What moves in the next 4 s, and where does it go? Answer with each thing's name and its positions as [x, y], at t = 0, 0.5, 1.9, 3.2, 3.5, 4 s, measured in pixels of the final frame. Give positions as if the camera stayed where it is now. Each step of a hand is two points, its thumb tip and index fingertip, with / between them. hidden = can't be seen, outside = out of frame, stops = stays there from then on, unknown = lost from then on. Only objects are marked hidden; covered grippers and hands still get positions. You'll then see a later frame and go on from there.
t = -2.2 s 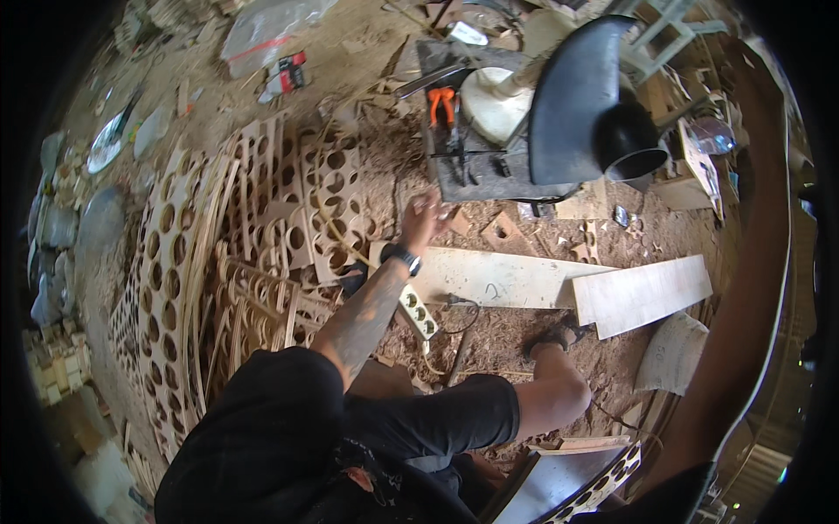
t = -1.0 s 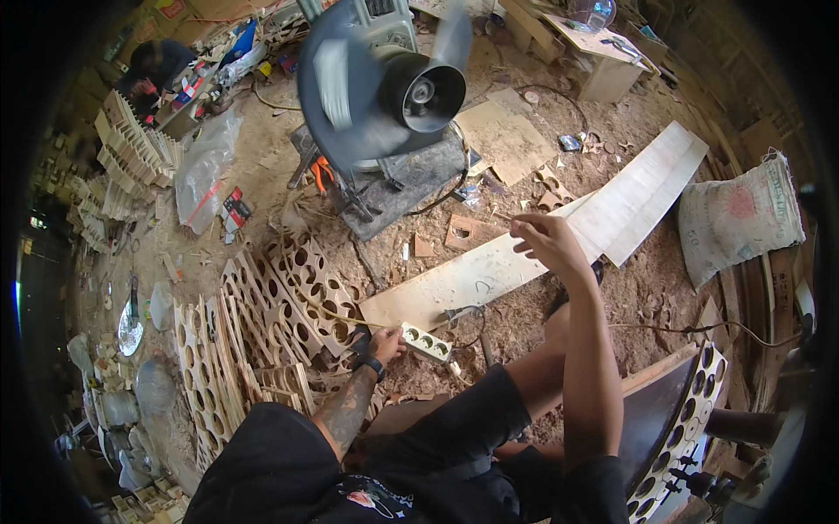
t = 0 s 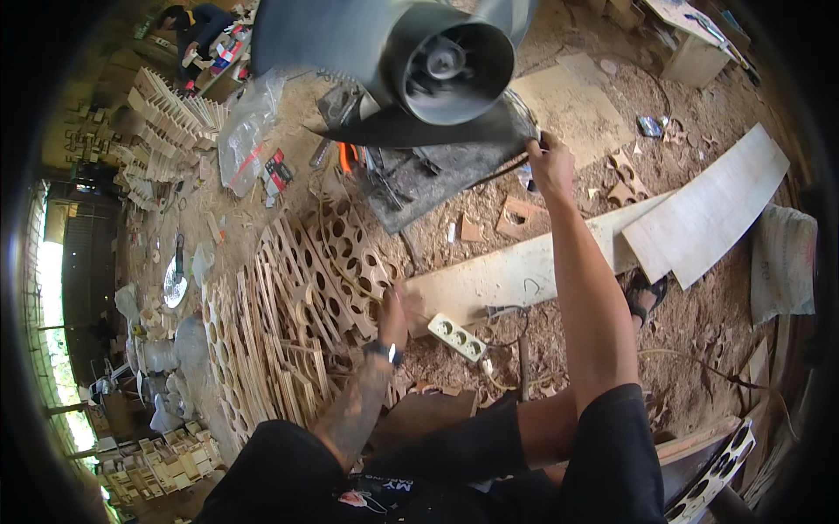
white power strip: [456, 337] [456, 337] [460, 341] [448, 335] [465, 336] [449, 357]
black plug with cord: [496, 312] [496, 312] [496, 305] [450, 324] [454, 325] [463, 325]
left hand: [399, 285]/[411, 292] [377, 207]/[388, 204] [448, 333]/[437, 331] [447, 334]/[430, 306] [449, 334]/[436, 308] [344, 17]/[334, 12]
right hand: [531, 139]/[543, 135] [546, 133]/[547, 133] [497, 314]/[504, 301] [459, 320]/[476, 325] [462, 320]/[478, 324] [468, 327]/[480, 326]

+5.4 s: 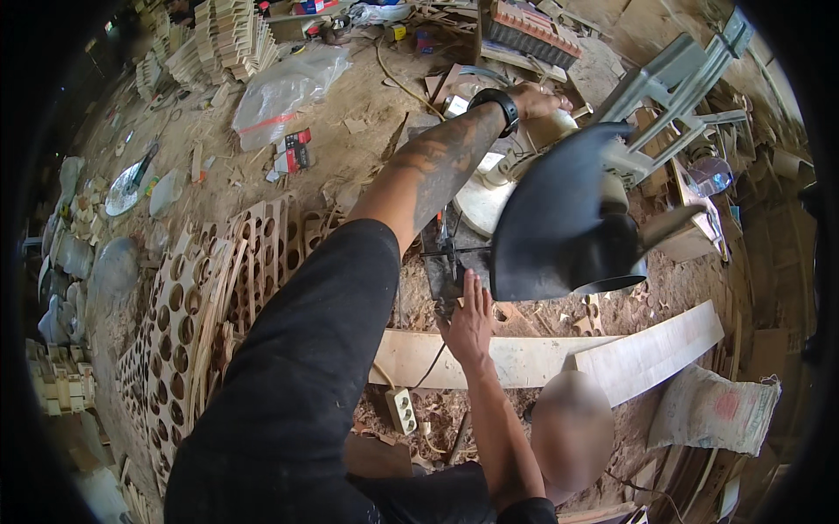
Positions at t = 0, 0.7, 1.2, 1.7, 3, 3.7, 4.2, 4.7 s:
white power strip: [402, 410] [402, 410] [402, 410] [402, 410] [431, 384] [441, 395] [444, 442] [444, 442]
black plug with cord: [443, 322] [441, 311] [445, 337] [467, 371] [440, 381] [434, 388] [435, 404] [436, 419]
table fan with black blades: [564, 190] [556, 187] [554, 174] [555, 210] stops
left hand: [562, 103]/[554, 102] [557, 98]/[552, 105] [529, 85]/[522, 88] [396, 398]/[379, 394] [433, 352]/[427, 340] [440, 356]/[432, 352] [370, 385]/[363, 390] [371, 397]/[362, 399]
right hand: [439, 315]/[455, 301] [440, 317]/[454, 306] [434, 342]/[446, 325] [468, 377]/[468, 379] [443, 385]/[449, 392] [441, 389]/[442, 394] [430, 390]/[437, 386] [432, 395]/[440, 391]

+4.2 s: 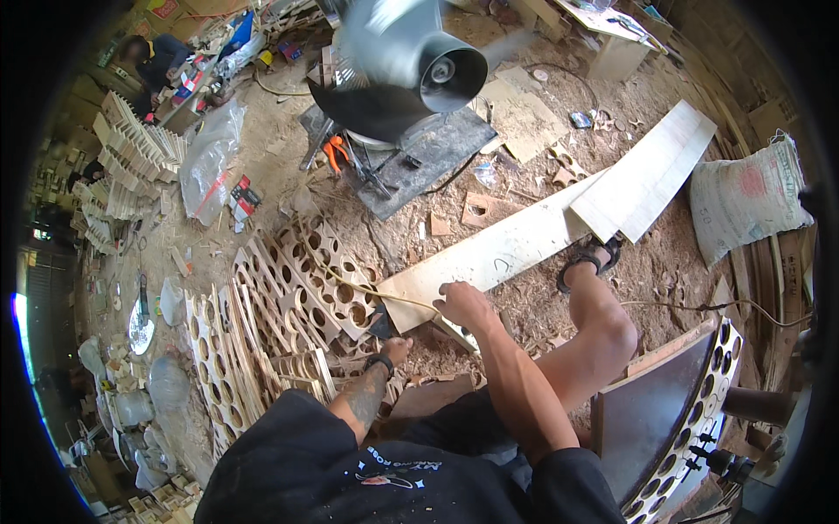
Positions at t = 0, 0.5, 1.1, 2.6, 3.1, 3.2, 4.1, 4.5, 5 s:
black plug with cord: [457, 316] [466, 330] [466, 330] [466, 330] [466, 330] [466, 330] hidden hidden hidden
left hand: [410, 340]/[408, 347] [415, 349]/[410, 355] [389, 290]/[396, 295] [362, 194]/[370, 196] [376, 248]/[384, 253] [424, 293]/[423, 295] [476, 351]/[475, 348] [469, 357]/[470, 352] [460, 363]/[465, 356]
right hand: [436, 303]/[444, 297] [444, 307]/[452, 301] [447, 305]/[454, 300] [448, 303]/[458, 301] [534, 278]/[525, 272] [576, 301]/[568, 292] [616, 421]/[612, 414] [611, 418]/[607, 410] [593, 413]/[588, 404]

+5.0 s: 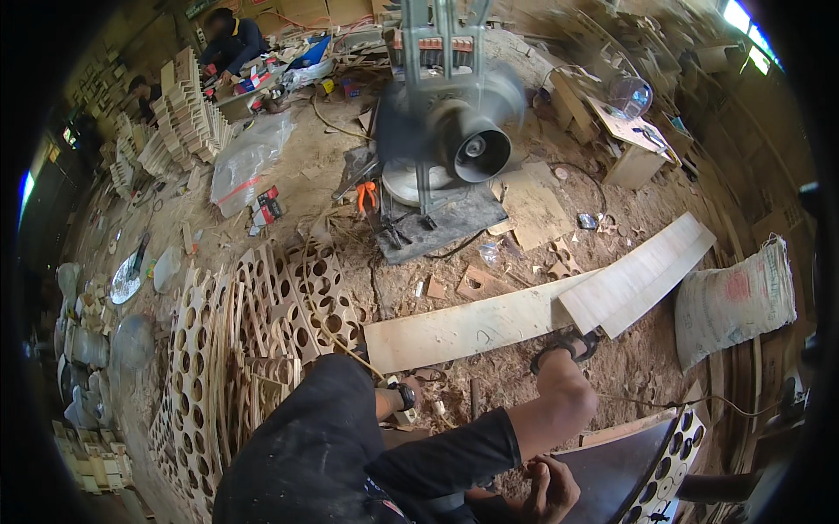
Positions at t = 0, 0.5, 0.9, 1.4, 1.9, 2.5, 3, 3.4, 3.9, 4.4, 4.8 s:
left hand: [422, 419]/[428, 414] [418, 426]/[425, 420] [401, 411]/[399, 402] [252, 252]/[260, 243] outside outside outside outside outside outside [704, 48]/[679, 54]
right hand: [543, 466]/[540, 458] [532, 457]/[529, 453] [555, 463]/[553, 459] [569, 467]/[572, 460] [573, 454]/[575, 449] [566, 460]/[566, 457] [552, 461]/[567, 449] [552, 462]/[567, 450] [505, 434]/[505, 449] [628, 351]/[621, 365] [679, 319]/[671, 334]

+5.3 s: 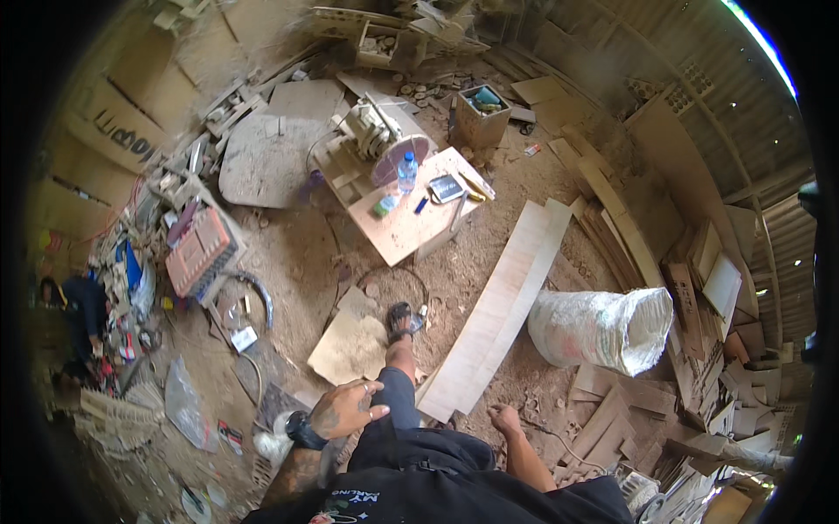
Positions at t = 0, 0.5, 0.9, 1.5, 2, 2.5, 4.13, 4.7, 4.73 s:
black plastic bag: hidden hidden hidden [527, 117] [527, 117] [525, 135] [560, 90] [531, 77] [529, 88]
left hand: [386, 415]/[377, 390] [332, 238]/[325, 232] [341, 249]/[333, 251] [460, 176]/[454, 187] [485, 204]/[483, 219] [475, 218]/[476, 228] [575, 73]/[572, 77] [514, 92]/[513, 96] [508, 99]/[506, 104]
right hand: [487, 410]/[492, 407] [519, 332]/[517, 336] [523, 360]/[524, 367] [564, 144]/[560, 150] [515, 111]/[516, 115] [513, 140]/[517, 138] [555, 45]/[560, 53] [547, 21]/[551, 24] [547, 20]/[550, 22]

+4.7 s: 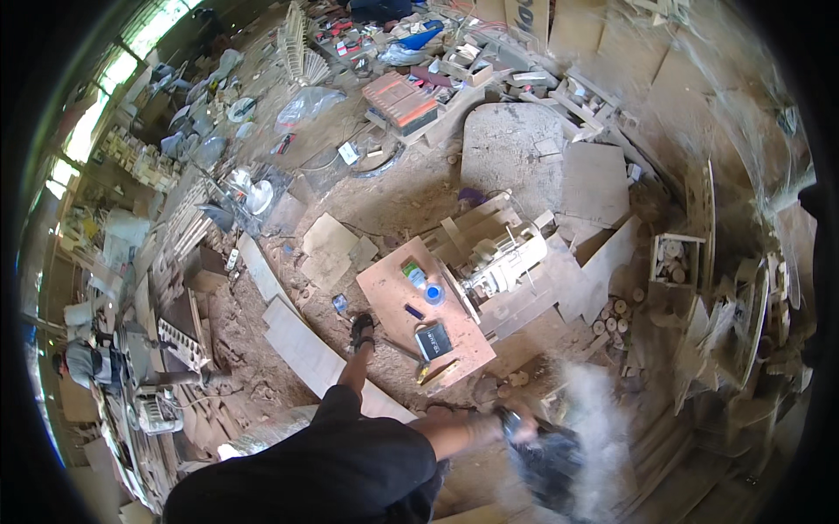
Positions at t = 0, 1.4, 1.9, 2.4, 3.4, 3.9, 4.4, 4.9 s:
black plastic bag: [548, 465] [296, 241] [303, 164] [275, 133] [242, 160] [248, 185] [238, 188] [238, 188]
left hand: [523, 431]/[517, 428] [273, 256]/[285, 272] [234, 237]/[240, 249] [253, 193]/[257, 201] [262, 205]/[262, 211] [244, 197]/[240, 202] [239, 198]/[237, 198] [238, 195]/[237, 192]
right hand: [662, 507]/[659, 510] [300, 213]/[291, 227] [307, 158]/[309, 169] [282, 130]/[286, 135] [242, 161]/[243, 163] [250, 183]/[245, 186] [241, 186]/[237, 186] [239, 187]/[236, 186]

